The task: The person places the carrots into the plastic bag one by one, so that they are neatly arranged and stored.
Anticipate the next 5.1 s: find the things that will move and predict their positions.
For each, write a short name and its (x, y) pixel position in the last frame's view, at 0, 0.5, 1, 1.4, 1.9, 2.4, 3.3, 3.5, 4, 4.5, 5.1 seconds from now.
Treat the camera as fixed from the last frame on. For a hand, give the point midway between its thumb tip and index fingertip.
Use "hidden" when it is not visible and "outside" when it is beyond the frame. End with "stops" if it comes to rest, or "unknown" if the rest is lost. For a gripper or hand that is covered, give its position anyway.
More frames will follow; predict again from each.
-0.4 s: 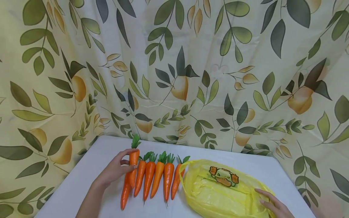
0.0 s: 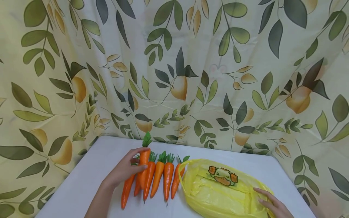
orange carrot with green leaves: (144, 163) (159, 166) (177, 170) (190, 173) (204, 180) (211, 185) (233, 194) (237, 196) (238, 200) stops
left hand: (155, 158) (171, 160) (188, 162) (202, 167) (215, 174) (223, 181) (245, 189) (248, 192) (249, 196) stops

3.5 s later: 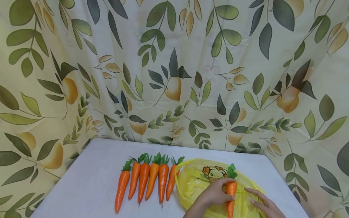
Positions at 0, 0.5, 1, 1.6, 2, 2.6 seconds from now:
left hand: (241, 190) (243, 194) (244, 196) (243, 194) (240, 193) (233, 186)

